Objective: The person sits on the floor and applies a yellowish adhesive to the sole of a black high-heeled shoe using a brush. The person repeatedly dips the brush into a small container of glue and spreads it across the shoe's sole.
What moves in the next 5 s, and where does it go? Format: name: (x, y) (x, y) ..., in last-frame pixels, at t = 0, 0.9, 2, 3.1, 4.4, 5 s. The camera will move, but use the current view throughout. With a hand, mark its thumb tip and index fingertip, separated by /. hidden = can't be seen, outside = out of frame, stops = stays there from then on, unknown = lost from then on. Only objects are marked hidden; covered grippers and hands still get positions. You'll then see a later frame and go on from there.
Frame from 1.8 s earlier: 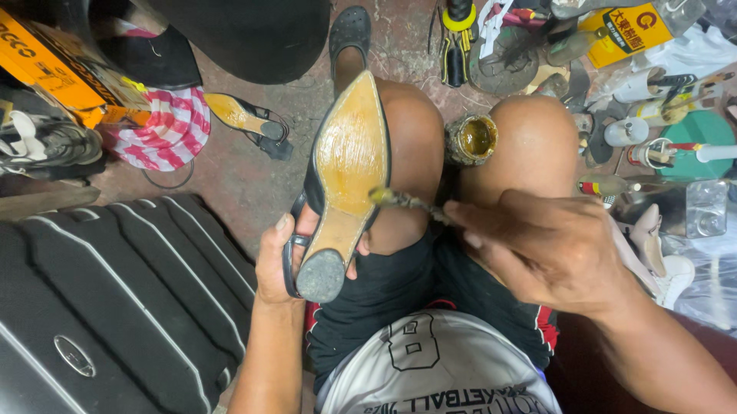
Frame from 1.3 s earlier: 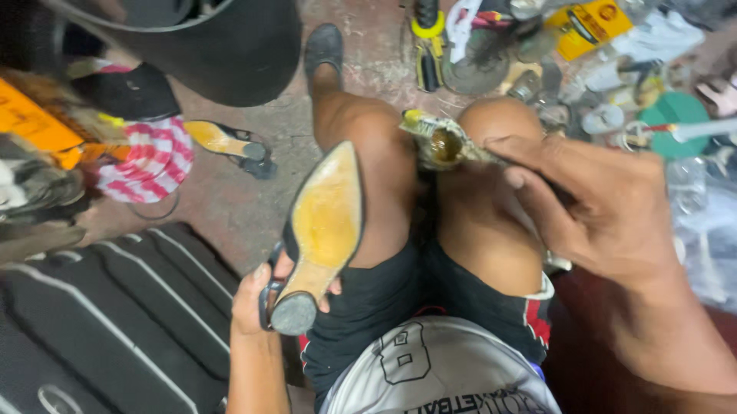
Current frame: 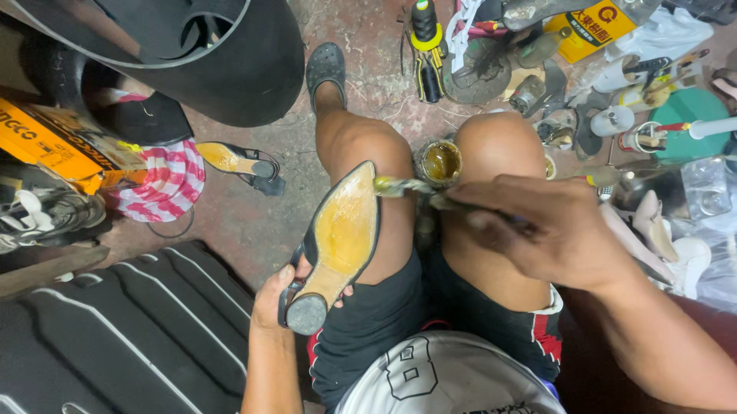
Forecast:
black pointed slingback shoe with tan sole: (337, 246) (330, 248) (327, 250) (328, 253) (316, 257) (331, 264)
glue-crusted brush with blue handle: (443, 200) (414, 195) (402, 220) (430, 166) (458, 168) (551, 200)
left hand: (282, 269)/(333, 249) (278, 278)/(325, 253) (275, 277)/(323, 248) (278, 282)/(326, 259) (274, 299)/(329, 268) (283, 302)/(343, 275)
right hand: (483, 220)/(467, 194) (450, 215)/(429, 195) (445, 235)/(423, 222) (465, 183)/(450, 159) (472, 192)/(491, 194) (587, 202)/(562, 180)

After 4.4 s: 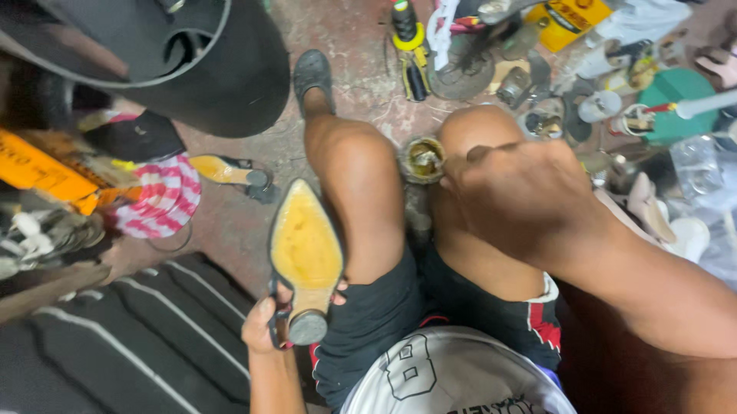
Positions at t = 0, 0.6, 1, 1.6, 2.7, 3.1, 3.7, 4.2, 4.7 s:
black pointed slingback shoe with tan sole: (306, 260) (321, 266) (340, 257) (341, 248) (340, 235) (335, 225) (334, 216) stops
glue-crusted brush with blue handle: (439, 164) (531, 191) (448, 215) (388, 253) (396, 203) (401, 230) (378, 237) (370, 235) (365, 221)
left hand: (266, 304)/(321, 270) (274, 306)/(334, 277) (294, 301)/(343, 273) (297, 295)/(346, 267) (295, 279)/(341, 251) (286, 267)/(338, 239) (284, 245)/(332, 220) (281, 238)/(329, 225) (286, 243)/(337, 231)
right hand: (454, 188)/(473, 189) (566, 192)/(541, 171) (479, 234)/(488, 211) (430, 264)/(419, 244) (423, 230)/(415, 201) (425, 246)/(410, 218) (411, 248)/(396, 227) (408, 247)/(389, 228) (401, 240)/(384, 218)

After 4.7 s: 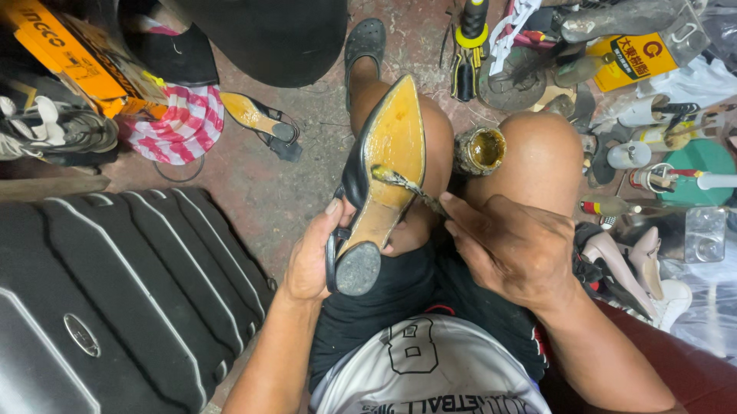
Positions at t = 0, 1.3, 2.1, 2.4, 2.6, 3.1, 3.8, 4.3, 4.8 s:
black pointed slingback shoe with tan sole: (383, 184) (380, 207) (367, 214) (362, 212) (362, 207) (365, 203) (360, 200) (360, 210) (361, 207)
glue-crusted brush with blue handle: (426, 198) (457, 162) (482, 160) (471, 188) (466, 200) (457, 221) (580, 193) (636, 78) (539, 27)
left hand: (333, 201)/(382, 204) (323, 228)/(368, 213) (303, 236)/(367, 218) (297, 233)/(364, 218) (297, 229)/(362, 214) (303, 222)/(363, 205) (297, 219)/(359, 203) (298, 226)/(367, 219) (299, 223)/(367, 211)
right hand: (456, 226)/(450, 199) (478, 190)/(481, 162) (511, 189)/(519, 160) (503, 216)/(502, 184) (502, 229)/(497, 197) (491, 248)/(481, 219) (633, 208)/(615, 185) (595, 142)/(550, 159) (475, 131)/(518, 120)

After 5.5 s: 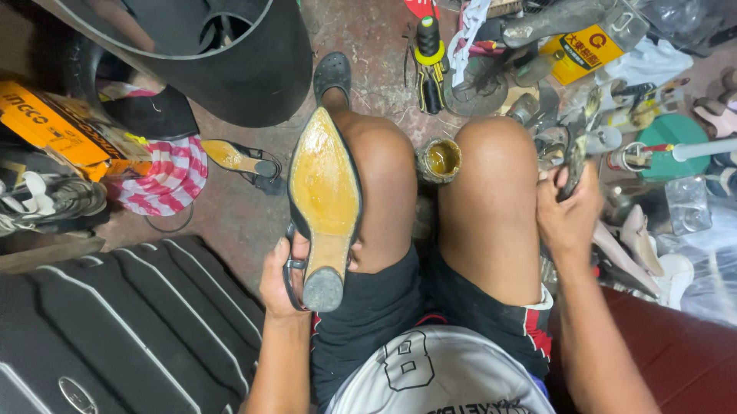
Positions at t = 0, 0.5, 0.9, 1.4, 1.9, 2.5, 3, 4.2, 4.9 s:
black pointed slingback shoe with tan sole: (324, 209) (353, 217) (366, 240) (370, 263) (381, 265) (406, 271) stops
glue-crusted brush with blue handle: (579, 144) (677, 159) (676, 138) (603, 129) (583, 160) (612, 149) (563, 155) (331, 106) (296, 126)
left hand: (278, 241)/(329, 211) (305, 240)/(340, 249) (349, 263)/(379, 251) (360, 286)/(346, 259) (373, 298)/(338, 262) (357, 294)/(317, 250) (523, 181)/(535, 143) (354, 128)/(345, 126) (317, 144)/(321, 123)
right hand: (556, 166)/(571, 169) (627, 184)/(632, 193) (653, 175)/(626, 201) (596, 183)/(557, 191) (576, 199)/(543, 207) (627, 187)/(572, 209) (633, 194)/(550, 225) (399, 111)/(367, 154) (358, 117)/(317, 144)

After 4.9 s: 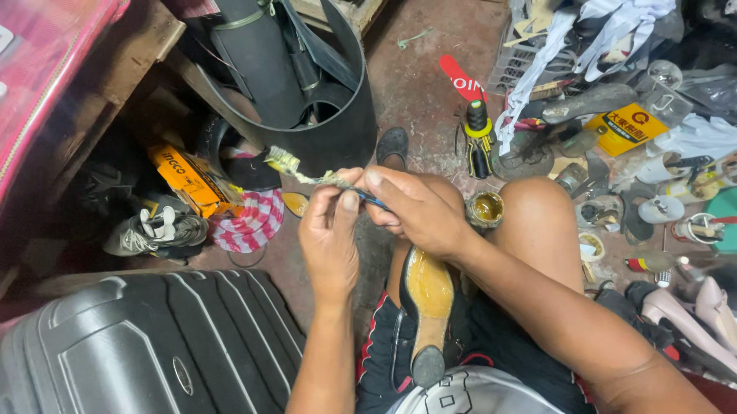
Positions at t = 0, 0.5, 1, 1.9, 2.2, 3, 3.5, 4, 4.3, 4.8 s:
glue-crusted brush with blue handle: (330, 181) (237, 226) (235, 219) (180, 256) (204, 238) (231, 249) (266, 229) (351, 140) (558, 131) (541, 209)
left hand: (345, 194)/(349, 179) (235, 225)/(261, 232) (289, 226)/(269, 234) (235, 241)/(210, 261) (265, 230)/(238, 245) (228, 256)/(251, 258) (275, 233)/(297, 200) (305, 231)/(308, 214) (377, 333)/(367, 313) (439, 358)/(394, 315)
right hand: (374, 173)/(345, 193) (348, 201)/(348, 177) (334, 214)/(327, 186) (379, 136)/(376, 101) (306, 243)/(288, 203) (393, 106)/(415, 70) (338, 247)/(319, 215) (396, 180)/(380, 162) (577, 150)/(567, 128) (570, 222)/(575, 213)

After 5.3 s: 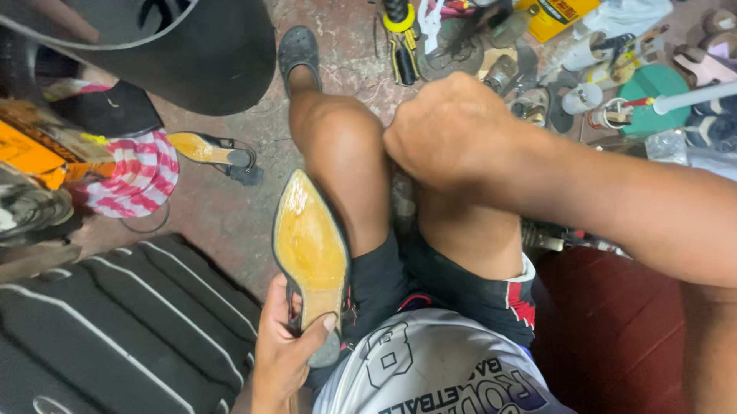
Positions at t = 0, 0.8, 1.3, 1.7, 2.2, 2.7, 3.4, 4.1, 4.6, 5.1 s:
black pointed slingback shoe with tan sole: (311, 265) (265, 205) (312, 200) (317, 206) (314, 208) (316, 211) (300, 201) (292, 195) (294, 187) (294, 189)
glue-crusted brush with blue handle: (494, 128) (520, 123) (447, 148) (426, 116) (424, 122) (427, 124) (387, 199) (382, 182) (379, 188) (356, 190)
left hand: (333, 318)/(312, 270) (262, 254)/(263, 209) (293, 252)/(300, 204) (298, 254)/(303, 205) (295, 258)/(302, 209) (294, 259)/(302, 209) (288, 247)/(292, 203) (284, 237)/(289, 194) (291, 225)/(289, 184) (291, 227)/(289, 185)
right hand: (419, 155)/(432, 150) (571, 107)/(536, 104) (496, 162)/(486, 132) (470, 139)/(460, 102) (463, 141)/(449, 106) (466, 144)/(450, 109) (458, 207)/(414, 187) (442, 202)/(406, 176) (430, 201)/(398, 177) (414, 206)/(372, 183)

